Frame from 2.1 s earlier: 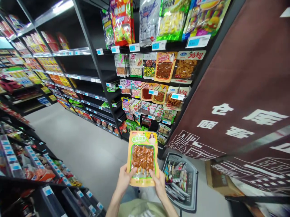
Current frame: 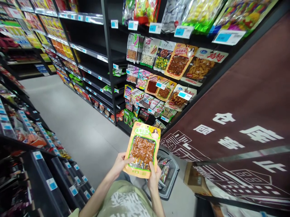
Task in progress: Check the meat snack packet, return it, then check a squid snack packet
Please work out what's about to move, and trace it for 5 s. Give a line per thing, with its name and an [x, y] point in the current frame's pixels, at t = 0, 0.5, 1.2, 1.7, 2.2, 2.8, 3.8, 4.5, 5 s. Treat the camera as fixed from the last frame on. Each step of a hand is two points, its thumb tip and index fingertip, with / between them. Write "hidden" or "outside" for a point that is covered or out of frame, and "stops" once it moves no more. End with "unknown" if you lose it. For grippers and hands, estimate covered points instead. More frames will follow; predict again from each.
orange and green meat snack packet: [142, 150] [143, 150] [142, 150] [142, 150] [143, 149] [142, 148] [140, 156] [140, 159] [140, 160]
left hand: [135, 159]/[134, 160] [135, 159]/[134, 160] [135, 158]/[134, 160] [135, 158]/[133, 159] [136, 159]/[135, 153] [135, 157]/[130, 143] [136, 158]/[137, 159] [133, 154]/[133, 154] [132, 156]/[133, 154]

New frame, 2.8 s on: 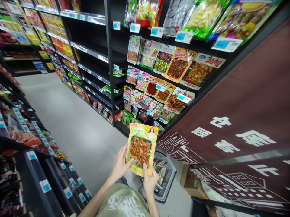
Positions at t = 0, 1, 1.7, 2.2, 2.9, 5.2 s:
orange and green meat snack packet: [141, 149] [139, 158] [139, 161] [138, 162] [139, 163] [135, 169]
left hand: [133, 159]/[129, 145] [134, 160]/[135, 161] [131, 155]/[132, 155] stops
right hand: [143, 165]/[143, 163] [148, 164]/[150, 157] [145, 165]/[148, 160] [146, 162]/[148, 160] [147, 161]/[148, 159] [142, 168]/[145, 164]

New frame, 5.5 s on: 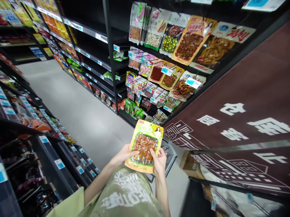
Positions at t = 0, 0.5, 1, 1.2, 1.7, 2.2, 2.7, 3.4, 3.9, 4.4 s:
orange and green meat snack packet: [145, 146] [145, 145] [145, 146] [143, 146] [143, 148] [142, 145] [143, 134] [158, 98] [163, 82] [163, 80]
left hand: [139, 151]/[141, 147] [140, 153]/[140, 149] [139, 147]/[139, 145] [138, 146]/[138, 145] [138, 147]/[137, 147] [136, 141]/[135, 137] [134, 128]/[135, 120] [156, 96]/[161, 89] [162, 83]/[166, 76] [163, 79]/[165, 76]
right hand: [151, 149]/[155, 148] [151, 148]/[154, 147] [148, 146]/[149, 144] [148, 144]/[148, 141] [154, 141]/[150, 140] [152, 136]/[148, 139] [152, 127]/[147, 131] [164, 93]/[161, 96] [169, 79]/[167, 80] [171, 76]/[167, 80]

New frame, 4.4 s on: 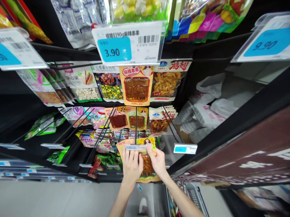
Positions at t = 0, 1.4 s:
orange and green meat snack packet: [141, 160] [139, 119]
left hand: [139, 155]/[139, 150] [144, 122]/[143, 114]
right hand: [148, 148]/[145, 153] [175, 183]/[171, 184]

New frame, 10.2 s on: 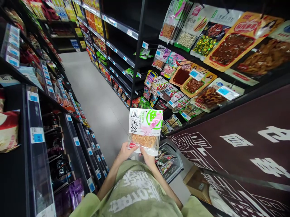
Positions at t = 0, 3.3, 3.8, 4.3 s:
white shredded squid snack packet: [145, 131] [126, 137] stops
right hand: [141, 147]/[140, 151] [133, 155]/[128, 149] [133, 155]/[128, 150] [136, 154]/[132, 153]

